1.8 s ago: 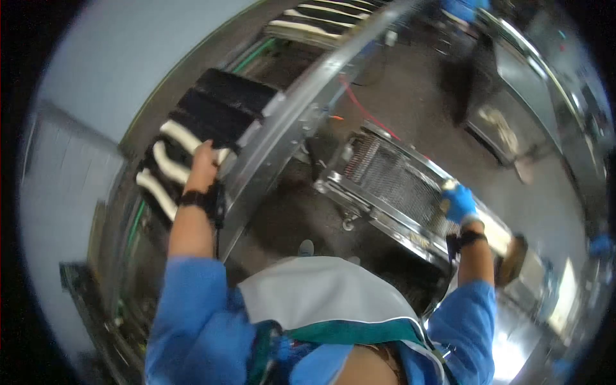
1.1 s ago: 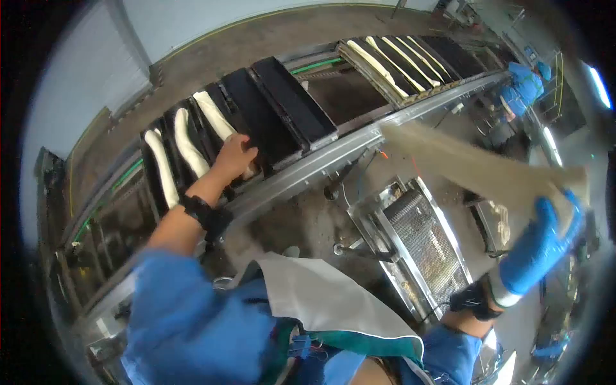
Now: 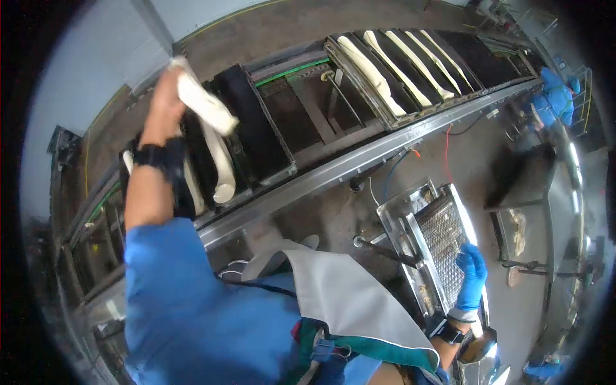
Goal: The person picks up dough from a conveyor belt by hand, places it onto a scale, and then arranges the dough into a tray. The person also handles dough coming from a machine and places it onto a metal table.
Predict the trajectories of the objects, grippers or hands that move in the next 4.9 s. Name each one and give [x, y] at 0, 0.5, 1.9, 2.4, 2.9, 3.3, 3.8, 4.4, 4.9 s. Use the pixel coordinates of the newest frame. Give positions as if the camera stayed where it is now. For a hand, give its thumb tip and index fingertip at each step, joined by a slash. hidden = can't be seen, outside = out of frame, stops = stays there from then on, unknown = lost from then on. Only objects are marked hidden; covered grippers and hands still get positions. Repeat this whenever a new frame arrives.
long dough log: [218, 159] [184, 164] [116, 204] [116, 204] [116, 204] [116, 204] [116, 204] hidden hidden
long dough log: [203, 102] [149, 184] [149, 184] [149, 184] [149, 184] [149, 184] [149, 184] hidden hidden
long dough log: hidden hidden [485, 258] [508, 216] [432, 76] [358, 111] [358, 111] [298, 97] [272, 108]
long dough log: hidden hidden hidden hidden hidden hidden [465, 228] [450, 201] [401, 63]
left hand: [180, 66]/[184, 62] [191, 167]/[180, 154] [352, 113]/[356, 113] [299, 147]/[314, 148] [283, 164]/[271, 150] [253, 175]/[242, 165] [163, 207]/[174, 205] [303, 113]/[298, 104] [289, 133]/[279, 131]
right hand: [467, 258]/[468, 247] [501, 251]/[501, 240] [459, 236]/[467, 227] [495, 215]/[497, 212] [501, 105]/[497, 88] [482, 187]/[479, 175] [483, 264]/[483, 262] [455, 209]/[461, 206] [422, 35]/[419, 25]

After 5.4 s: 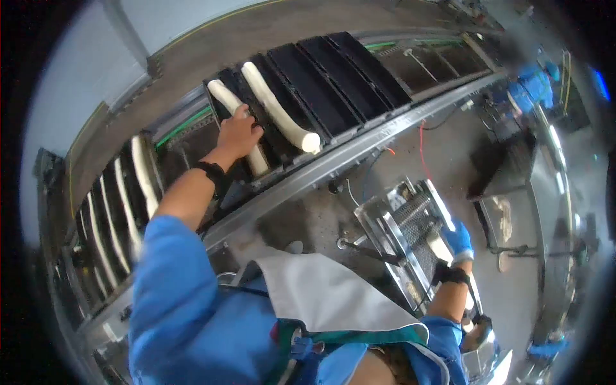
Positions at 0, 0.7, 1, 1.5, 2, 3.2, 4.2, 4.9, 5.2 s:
long dough log: [239, 120] [141, 220] stops
long dough log: [277, 111] [317, 80] [305, 82] [168, 196] stops
long dough log: [445, 252] [431, 240] [433, 198] [351, 79] [287, 101] [251, 110] [199, 168] stops
long dough log: hidden [466, 302] [466, 302] [458, 285] [450, 268] [293, 96] [270, 111] [250, 140] [250, 140]
long dough log: hidden hidden hidden hidden hidden [470, 305] [479, 270] [265, 118] [241, 118]
left hand: [257, 129]/[251, 125] [328, 120]/[338, 108] [310, 106]/[317, 106] [305, 159]/[303, 154] [300, 160]/[294, 162] [270, 150]/[277, 142] [277, 131]/[279, 120] [262, 126]/[253, 116] [256, 108]/[252, 100]
right hand: [444, 227]/[453, 218] [414, 231]/[422, 222] [427, 206]/[435, 201] [403, 101]/[403, 86] [452, 260]/[454, 256] [394, 156]/[396, 134] [470, 266]/[478, 262] [385, 178]/[390, 135] [459, 233]/[462, 217]

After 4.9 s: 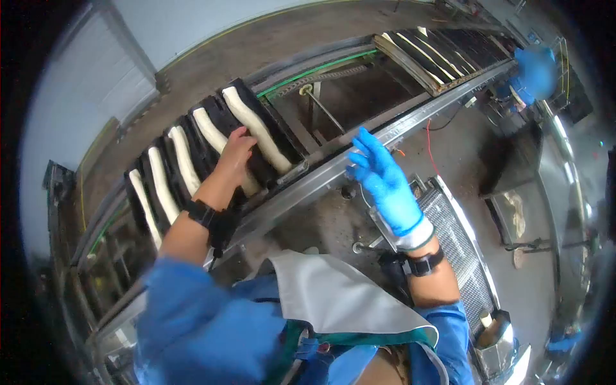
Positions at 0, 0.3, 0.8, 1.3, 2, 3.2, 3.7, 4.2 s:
long dough log: [257, 130] [232, 131] [217, 143] [217, 143] hidden hidden hidden hidden
long dough log: [487, 320] [487, 320] [487, 320] [487, 320] [496, 270] [458, 44] [360, 53] [360, 53]
long dough log: hidden hidden hidden hidden hidden hidden [482, 291] [466, 282]
left hand: [253, 138]/[246, 129] [246, 121]/[244, 114] [379, 97]/[377, 93] [306, 135]/[305, 119] [277, 149]/[276, 135] [337, 95]/[337, 85] [312, 93]/[308, 96] [283, 102]/[277, 99]
right hand: [360, 174]/[364, 134] [452, 227]/[455, 211] [427, 339]/[430, 336] [451, 316]/[451, 315] [450, 239]/[455, 229] [500, 76]/[497, 69] [457, 186]/[455, 179] [456, 277]/[463, 273]

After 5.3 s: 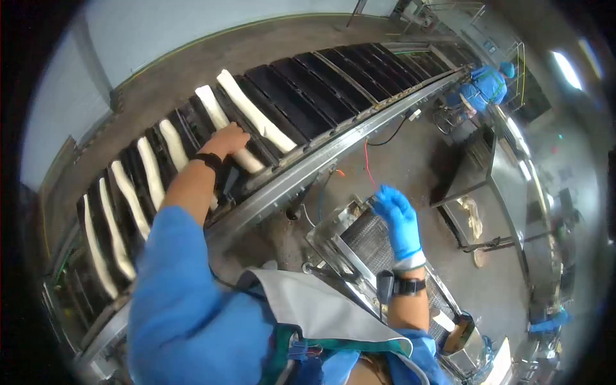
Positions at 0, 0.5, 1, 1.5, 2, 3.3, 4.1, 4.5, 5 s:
long dough log: [228, 130] [205, 148] [213, 140] stops
long dough log: [255, 113] [255, 113] [255, 113] [255, 113] [281, 102] [218, 170] stops
long dough log: [444, 321] [440, 311] [480, 240] [281, 104] stops
long dough log: hidden hidden hidden hidden [456, 315] [466, 279] [276, 114] stops
long dough log: hidden hidden hidden hidden hidden hidden hidden [451, 328] [461, 305]
black five-slot baking tray: [281, 104] [281, 104] [267, 113] [275, 110] [283, 98] [217, 144] [232, 133] [245, 122] [232, 125]
left hand: [239, 145]/[238, 141] [229, 176]/[222, 172] [246, 187]/[240, 188] [260, 177]/[253, 180] [275, 124]/[269, 123] [224, 197]/[216, 197] [242, 183]/[235, 185] [260, 167]/[251, 170] [245, 173]/[234, 173]
right hand: [386, 203]/[384, 190] [429, 308]/[433, 303] [505, 238]/[507, 232] [411, 179]/[412, 149] [452, 303]/[454, 298] [458, 282]/[467, 273] [411, 245]/[412, 232] [437, 318]/[438, 316] [455, 299]/[458, 299]

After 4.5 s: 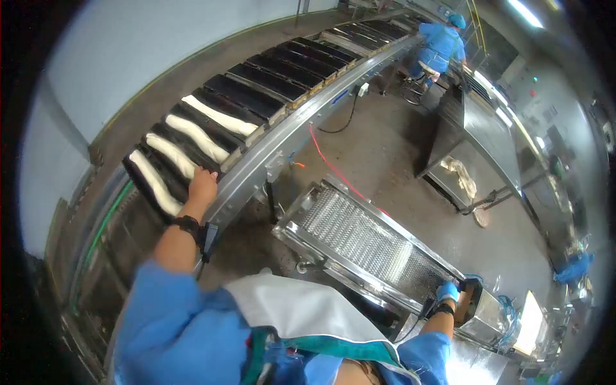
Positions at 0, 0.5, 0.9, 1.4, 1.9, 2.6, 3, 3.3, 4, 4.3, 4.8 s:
long dough log: [456, 297] [457, 270] [355, 134] [196, 122] [187, 125] [117, 174] hidden hidden hidden hidden hidden
black five-slot baking tray: [197, 138] [188, 143] [180, 159] [153, 165] [153, 165] [153, 165] hidden hidden hidden hidden hidden
black five-slot baking tray: [289, 70] [289, 70] [289, 70] [289, 70] [289, 70] [194, 105] [173, 134] [237, 96] outside hidden hidden
left hand: [216, 173]/[210, 178] [205, 182]/[197, 184] [195, 204]/[187, 202] [203, 158]/[203, 146] [210, 151]/[209, 142] [148, 199]/[142, 185] [123, 247]/[119, 246] [135, 180]/[132, 176] [479, 357]/[480, 352] outside unknown
right hand: [440, 290]/[441, 288] [451, 266]/[455, 265] [418, 134]/[424, 109] [305, 186]/[296, 171] [358, 197]/[356, 190] [266, 100]/[274, 91] [240, 100]/[238, 97] [329, 98]/[330, 92] unknown

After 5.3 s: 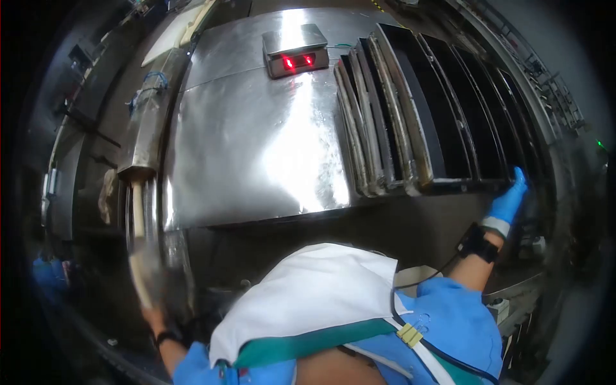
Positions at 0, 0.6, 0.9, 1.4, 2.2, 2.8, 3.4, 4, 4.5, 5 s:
long dough log: [141, 279] [166, 335] [167, 363] outside outside outside outside outside stops
long dough log: [138, 209] [138, 209] [138, 209] [188, 262] outside outside outside outside outside outside
long dough log: hidden hidden hidden hidden hidden hidden [163, 279] outside stops
left hand: [157, 301]/[143, 299] [193, 367]/[187, 367] [183, 375]/[181, 369] outside outside outside outside outside outside outside
right hand: [518, 170]/[522, 172] [444, 201]/[438, 195] [233, 244]/[234, 243] [202, 282]/[186, 286] outside [184, 320]/[181, 320] [173, 270]/[166, 266] outside [177, 241]/[174, 239] [185, 226]/[178, 222]

